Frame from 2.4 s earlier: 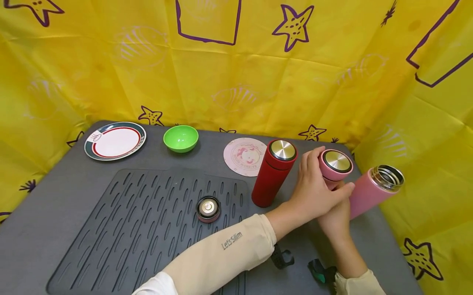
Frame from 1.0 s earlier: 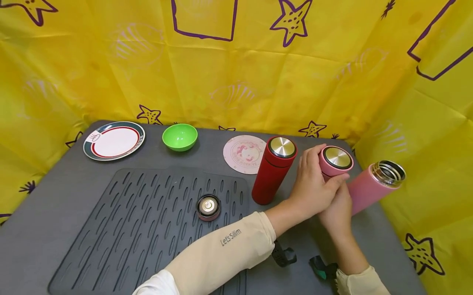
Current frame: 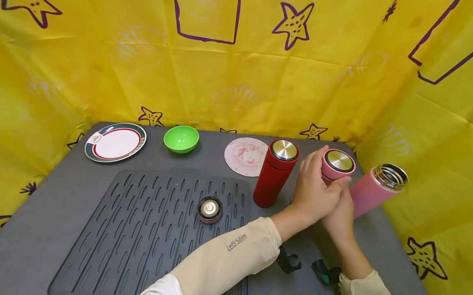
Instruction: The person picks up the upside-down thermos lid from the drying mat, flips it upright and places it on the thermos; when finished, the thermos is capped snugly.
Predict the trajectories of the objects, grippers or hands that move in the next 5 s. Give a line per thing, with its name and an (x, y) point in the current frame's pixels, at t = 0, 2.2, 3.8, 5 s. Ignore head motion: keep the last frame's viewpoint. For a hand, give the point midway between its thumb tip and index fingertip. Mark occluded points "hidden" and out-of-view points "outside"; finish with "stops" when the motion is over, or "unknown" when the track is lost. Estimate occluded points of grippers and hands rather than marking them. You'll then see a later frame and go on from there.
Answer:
left hand: (339, 162) (341, 162) (329, 216) (206, 210)
right hand: (323, 187) (323, 187) (326, 207) (284, 218)

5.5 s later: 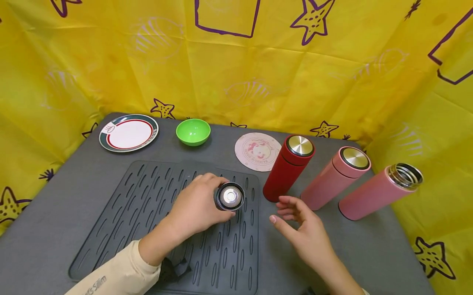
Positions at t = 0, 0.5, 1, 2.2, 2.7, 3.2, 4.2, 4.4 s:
pink thermos lid with steel top: (231, 197) (254, 207) (272, 209) (351, 208) (451, 202) (428, 168) (415, 171) (415, 171)
left hand: (228, 201) (252, 207) (267, 210) (355, 215) (456, 209) (434, 170) (416, 172) (418, 172)
right hand: (272, 209) (257, 211) (275, 213) (413, 196) unknown

